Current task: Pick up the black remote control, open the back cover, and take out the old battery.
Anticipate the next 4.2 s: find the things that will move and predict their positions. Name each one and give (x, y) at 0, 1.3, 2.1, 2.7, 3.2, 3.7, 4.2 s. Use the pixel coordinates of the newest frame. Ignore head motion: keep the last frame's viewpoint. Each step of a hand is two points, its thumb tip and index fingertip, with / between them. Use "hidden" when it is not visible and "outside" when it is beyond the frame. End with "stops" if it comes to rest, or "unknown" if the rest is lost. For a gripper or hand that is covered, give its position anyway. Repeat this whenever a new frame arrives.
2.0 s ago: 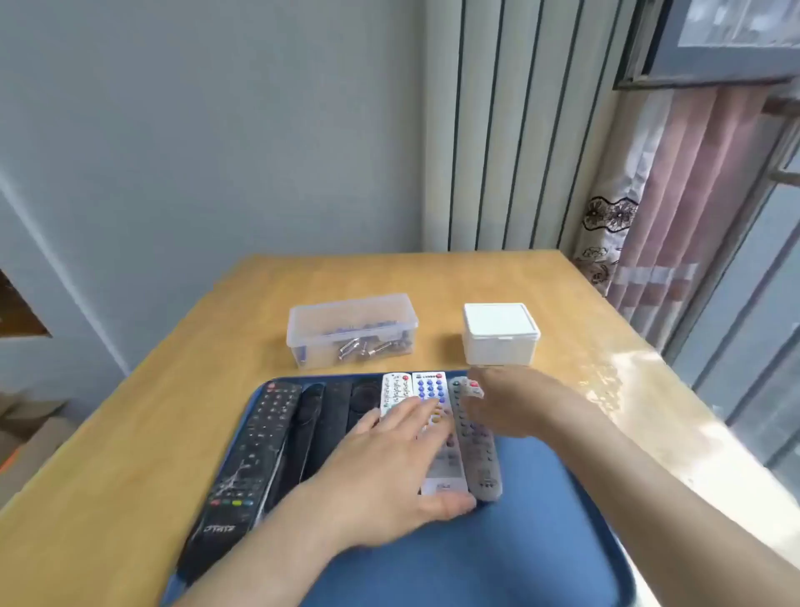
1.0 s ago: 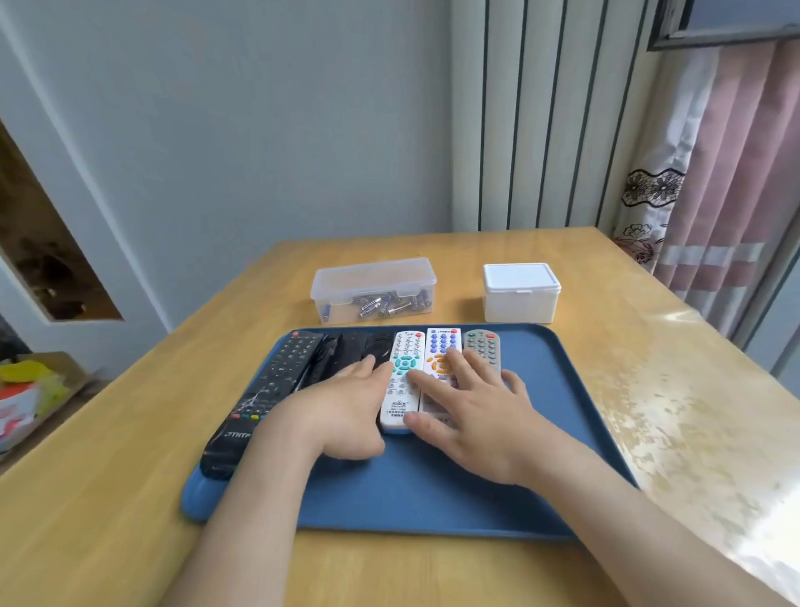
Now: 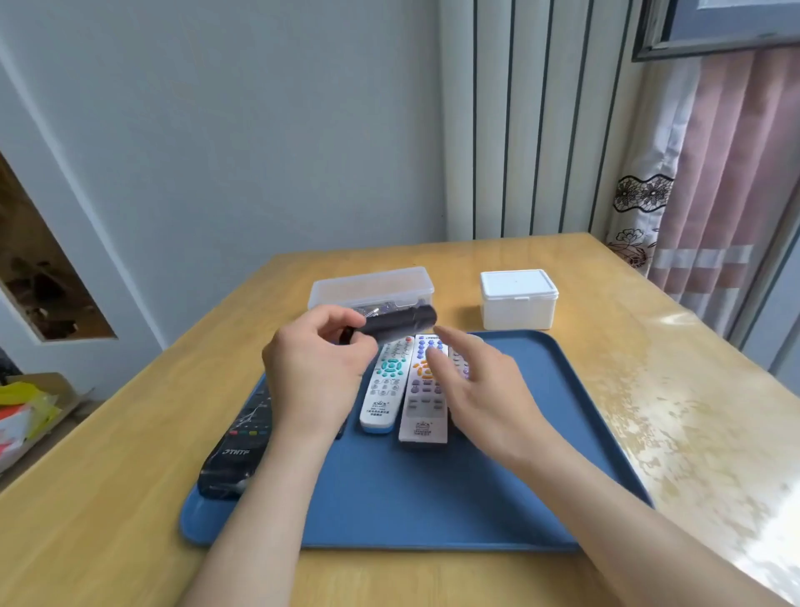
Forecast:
slim black remote control: (389, 325) (450, 354) (487, 340) (547, 319) (552, 348) (521, 387) (517, 323)
black remote back cover: hidden (462, 385) (487, 373) (482, 356) (535, 495) stops
purple and silver battery: hidden hidden hidden (546, 363) (556, 387) (515, 439) (489, 367)
purple and silver battery: hidden hidden hidden (558, 363) (572, 387) (530, 443) (500, 375)
left hand: (359, 335)/(366, 322) (444, 337)/(429, 323) (487, 358)/(477, 319) (446, 335)/(469, 337) (482, 393)/(487, 372) (468, 405)/(468, 371) (489, 364)/(505, 364)
right hand: (431, 342)/(421, 329) (449, 345)/(431, 344) (490, 317)/(468, 321) (554, 291)/(529, 305) (553, 323)/(532, 336) (529, 315)/(478, 329) (515, 323)/(494, 319)

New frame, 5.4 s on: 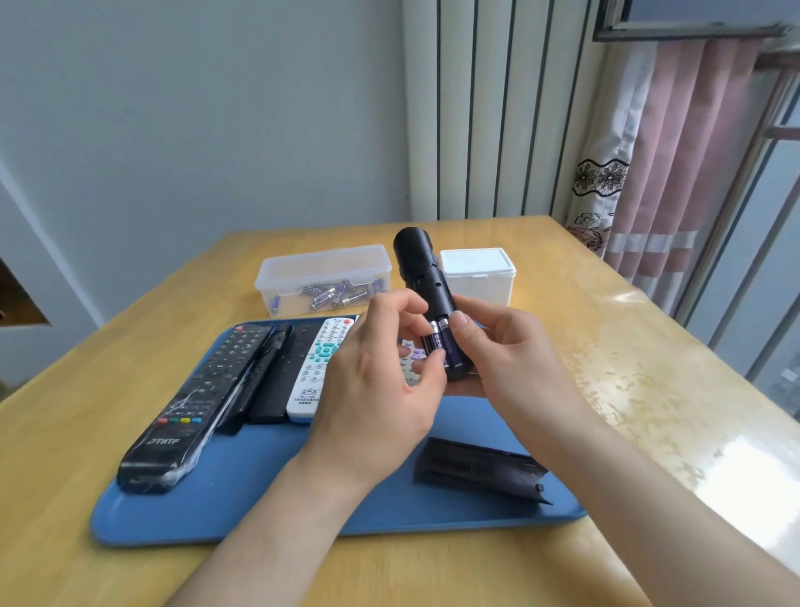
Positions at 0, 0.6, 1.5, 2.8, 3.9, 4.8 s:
slim black remote control: (431, 300) (430, 300) (417, 312) (449, 351) (434, 332) (467, 344)
purple and silver battery: (449, 344) (444, 349) (443, 363) (461, 334) (437, 328) hidden
left hand: (440, 350)/(429, 304) (438, 349)/(418, 316) (439, 352)/(441, 319) (467, 363)/(430, 393) (448, 325)/(441, 273) (468, 341)/(480, 299)
right hand: (451, 313)/(417, 303) (445, 326)/(414, 314) (440, 366)/(403, 344) (466, 314)/(457, 312) (444, 329)/(417, 315) (464, 335)/(437, 312)

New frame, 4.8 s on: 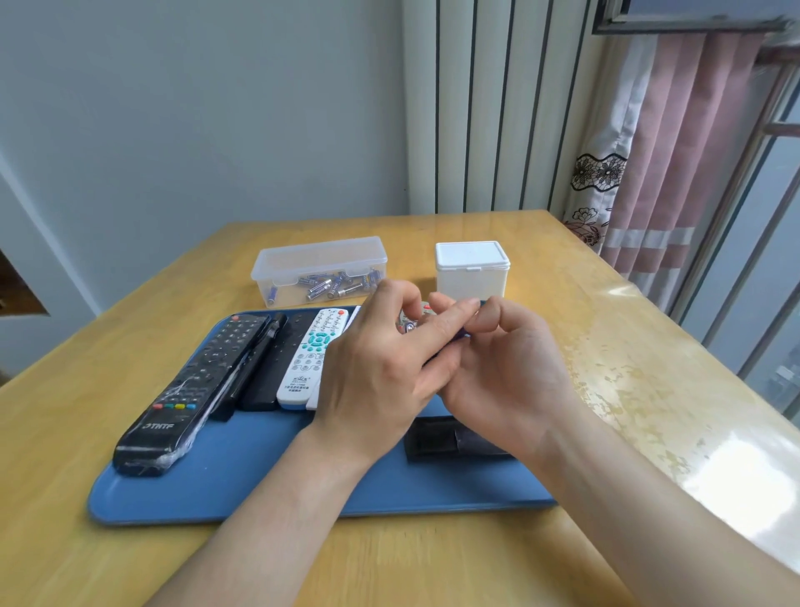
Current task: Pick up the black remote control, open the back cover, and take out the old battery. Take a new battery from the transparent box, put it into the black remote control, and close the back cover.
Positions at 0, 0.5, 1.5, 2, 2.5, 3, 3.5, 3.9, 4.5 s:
slim black remote control: (458, 333) (421, 331) (465, 413) stops
left hand: (457, 330)/(469, 289) (447, 313)/(455, 300) (423, 349)/(391, 345) (460, 273)/(436, 262) (456, 258)/(425, 280) (454, 265)/(430, 268) (439, 208)/(435, 174) (454, 251)/(483, 239) (429, 307)/(436, 298)
right hand: (453, 324)/(428, 301) (459, 300)/(436, 294) (492, 332)/(479, 314) (480, 282)/(503, 223) (464, 283)/(491, 237) (457, 286)/(487, 237) (464, 293)/(483, 216) (456, 291)/(475, 239) (452, 260)/(446, 209)

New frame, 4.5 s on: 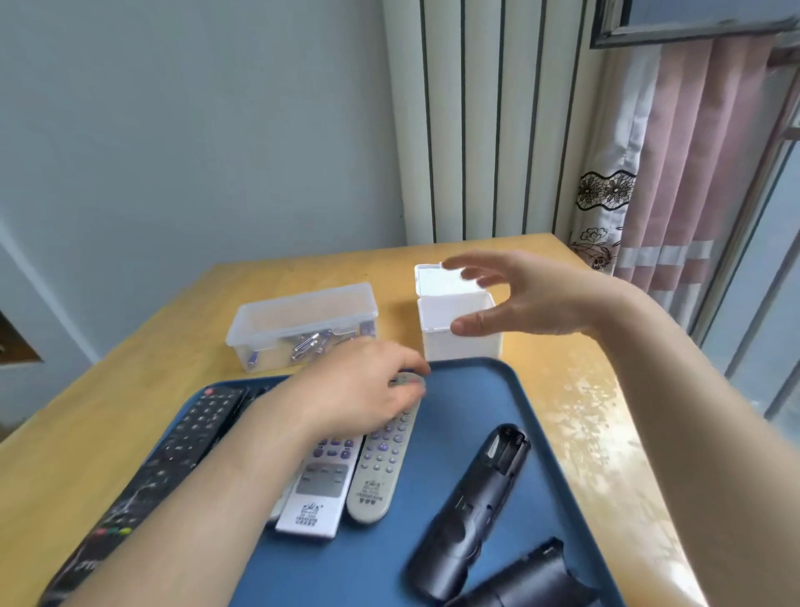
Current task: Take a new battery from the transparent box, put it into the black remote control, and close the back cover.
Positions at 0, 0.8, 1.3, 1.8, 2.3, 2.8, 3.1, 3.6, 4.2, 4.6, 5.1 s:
slim black remote control: (470, 512) (464, 505) (450, 495) (446, 525) stops
left hand: (424, 381)/(432, 364) (488, 537)/(469, 477) (481, 529)/(459, 486) (336, 335)/(359, 329) (284, 341)/(287, 324) (273, 294)/(292, 282) (273, 233)/(274, 234) (314, 289)/(305, 295) (305, 327)/(320, 330) (305, 327)/(315, 326) (298, 326)/(303, 325)
right hand: (447, 329)/(438, 262) (511, 486)/(474, 452) (509, 491)/(467, 451) (466, 471)/(431, 447) (353, 333)/(341, 302) (353, 334)/(346, 234) (384, 309)/(359, 283) (368, 302)/(373, 316) (355, 299)/(347, 300) (343, 311)/(343, 307) (339, 349)/(347, 319)

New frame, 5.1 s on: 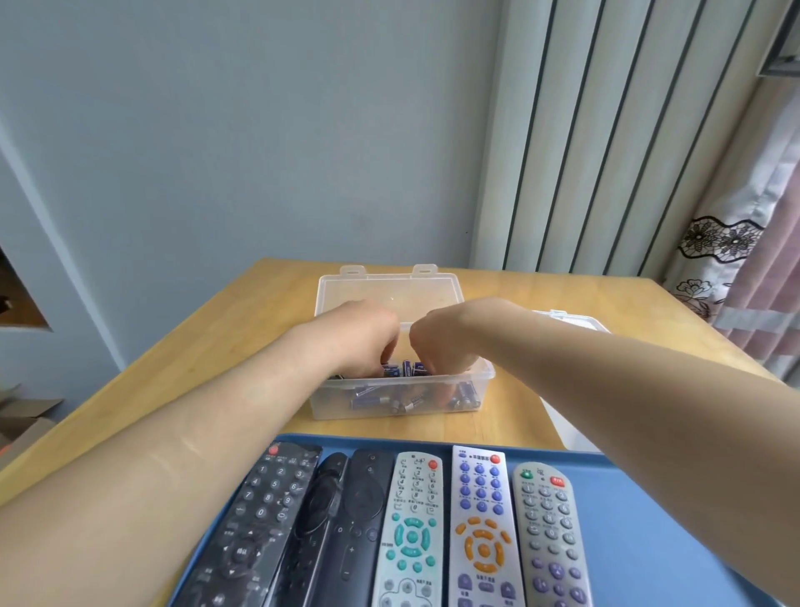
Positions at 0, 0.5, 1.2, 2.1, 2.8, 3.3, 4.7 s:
slim black remote control: outside outside outside outside outside (707, 455) (668, 471)
blue and yellow battery: hidden (423, 318) (624, 555) outside (657, 543) (647, 549) (662, 569)
blue and yellow battery: hidden (400, 323) hidden (598, 603) (572, 585) (548, 568) (539, 554)
left hand: (377, 363)/(382, 363) (392, 336)/(384, 338) (626, 500)/(614, 521) outside (632, 559)/(649, 546) (643, 528)/(660, 484) (658, 595)/(643, 521)
right hand: (429, 403)/(447, 369) (423, 323)/(408, 326) outside outside outside/(701, 514) (721, 410)/(575, 444) (662, 432)/(582, 482)

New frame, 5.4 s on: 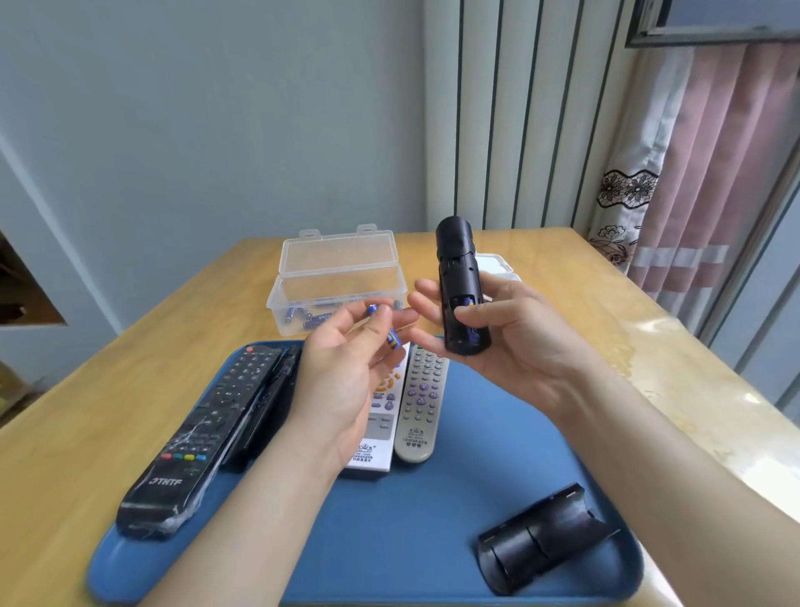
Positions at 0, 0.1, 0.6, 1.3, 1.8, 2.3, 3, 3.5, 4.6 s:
slim black remote control: (461, 285) (458, 287) (429, 294) (441, 294) (491, 290) (476, 297) (418, 299) (460, 325) (449, 331)
black remote back cover: (542, 538) (542, 538) (542, 538) (542, 538) (550, 531) (426, 332) (410, 328) (457, 355) (454, 359)
blue and yellow battery: (471, 324) (470, 329) (444, 345) (451, 337) (501, 329) (485, 334) hidden hidden hidden
blue and yellow battery: (384, 325) (386, 324) (414, 322) (438, 334) (487, 331) (472, 332) hidden hidden hidden
left hand: (389, 307)/(398, 302) (390, 298)/(397, 290) (421, 304)/(406, 301) (435, 330)/(441, 310) (573, 554)/(538, 479) (430, 333)/(444, 295) (428, 336)/(394, 286) (471, 402)/(457, 313) (479, 402)/(445, 320)
right hand: (446, 324)/(423, 282) (446, 325)/(421, 281) (425, 291)/(400, 277) (428, 298)/(404, 289) (478, 316)/(464, 281) (477, 278)/(454, 295) (420, 306)/(386, 316) (461, 310)/(433, 314) (446, 311)/(425, 319)

